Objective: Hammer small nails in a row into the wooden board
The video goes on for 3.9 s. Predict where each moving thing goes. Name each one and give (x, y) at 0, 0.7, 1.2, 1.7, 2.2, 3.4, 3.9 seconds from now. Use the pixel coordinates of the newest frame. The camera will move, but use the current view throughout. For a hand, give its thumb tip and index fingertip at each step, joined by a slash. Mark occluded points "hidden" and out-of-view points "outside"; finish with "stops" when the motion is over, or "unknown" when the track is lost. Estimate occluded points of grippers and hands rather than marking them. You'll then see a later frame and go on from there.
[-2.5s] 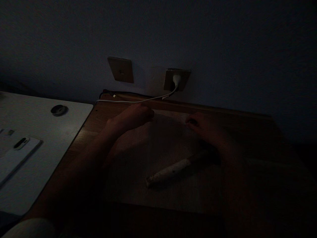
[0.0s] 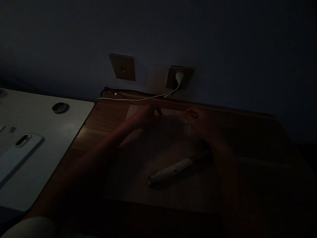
left hand: (159, 118)/(159, 116) (158, 118)/(158, 118) (161, 107)/(158, 112) (163, 120)/(166, 116) (163, 118)/(164, 118) (174, 116)/(183, 123) (179, 128)/(170, 130)
right hand: (182, 114)/(183, 117) (181, 122)/(179, 123) (185, 103)/(190, 113) (174, 120)/(173, 119) (174, 119)/(173, 119) (175, 121)/(171, 112) (186, 112)/(186, 106)

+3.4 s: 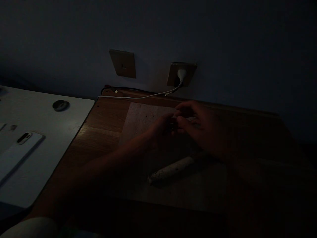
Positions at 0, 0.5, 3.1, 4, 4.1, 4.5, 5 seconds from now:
square wooden board: (167, 153) (167, 153) (167, 153) (167, 153) (167, 153) (171, 159) (158, 158)
left hand: (176, 114)/(185, 121) (180, 126)/(172, 128) (175, 136)/(181, 142) (158, 144)/(163, 139) (136, 151)/(141, 140) (121, 197)/(121, 159) (104, 189)/(106, 156)
right hand: (177, 119)/(173, 110) (188, 109)/(189, 103) (181, 119)/(179, 109) (190, 113)/(191, 104) (201, 111)/(202, 104) (222, 138)/(227, 139) (218, 132)/(212, 136)

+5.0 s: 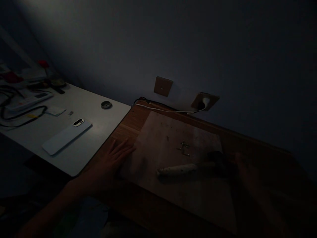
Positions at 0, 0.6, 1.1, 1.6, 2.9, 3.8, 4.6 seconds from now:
rubber mallet with wooden handle: (196, 167) (196, 167) (196, 167) (196, 167) (158, 118) (163, 124) (168, 127)
square wooden board: (180, 162) (155, 150) (157, 149) (200, 167) (197, 168) stops
left hand: (128, 179)/(137, 150) (105, 163)/(108, 140) (112, 161)/(113, 138) (147, 177)/(153, 156) (152, 128)/(146, 129) (152, 132)/(149, 133) (158, 134)/(153, 135)
right hand: (234, 151)/(227, 156) (200, 144)/(198, 145) (202, 148)/(199, 148) (250, 169)/(243, 167) (190, 157)/(178, 155) (180, 131)/(177, 130) (180, 130)/(181, 119)

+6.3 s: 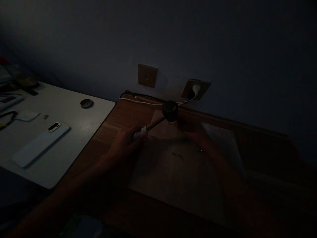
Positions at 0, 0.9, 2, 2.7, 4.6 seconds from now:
rubber mallet with wooden handle: (157, 123) (165, 124) (158, 122) (159, 124) (160, 121)
left hand: (146, 134)/(144, 133) (155, 134)/(150, 131) (147, 134)/(144, 132) (147, 136)/(146, 132) (151, 133)/(146, 136)
right hand: (177, 124)/(173, 122) (194, 132)/(191, 121) (185, 127)/(183, 125) (182, 126)/(178, 123) (203, 145)/(193, 143)

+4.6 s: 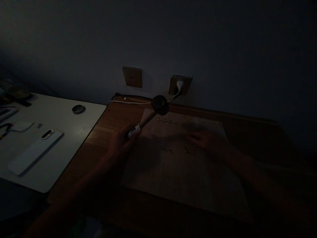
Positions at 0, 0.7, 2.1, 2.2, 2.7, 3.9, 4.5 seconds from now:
rubber mallet with wooden handle: (148, 119) (150, 122) (164, 127) (163, 126) (162, 124) (170, 121) (166, 125)
small metal nail: (187, 137) (176, 121) (189, 121) (185, 120) (182, 122) hidden hidden
small metal nail: (187, 150) (187, 150) (187, 150) (187, 150) (187, 150) (184, 154) (189, 125)
left hand: (139, 131)/(136, 135) (140, 133)/(139, 133) (156, 137)/(152, 137) (155, 136)/(151, 136) (154, 135)/(152, 136) (160, 130)/(157, 129) (157, 133)/(153, 135)
right hand: (193, 138)/(184, 137) (177, 124)/(173, 124) (190, 129)/(185, 120) (186, 125)/(181, 117) (183, 124)/(178, 123) (191, 156)/(180, 161) (191, 126)/(188, 124)

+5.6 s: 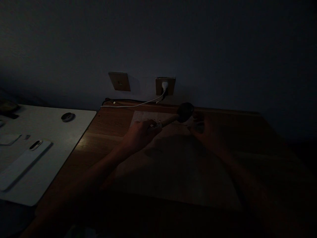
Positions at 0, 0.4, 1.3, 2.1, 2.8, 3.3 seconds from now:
rubber mallet with wooden handle: (170, 120) (164, 122) (163, 121) (177, 121) (164, 115) (170, 119)
small metal nail: hidden (161, 146) (190, 123) (189, 125) (190, 124) hidden
small metal nail: hidden hidden hidden hidden (156, 150) (199, 124)
left hand: (159, 128)/(157, 128) (156, 131)/(152, 133) (154, 131)/(151, 134) (167, 129)/(164, 130) (157, 124)/(152, 127) (161, 128)/(157, 131)
right hand: (189, 126)/(190, 118) (168, 153)/(158, 155) (191, 127)/(188, 126) (185, 125)/(188, 120) (158, 155)/(154, 159) (200, 124)/(196, 124)

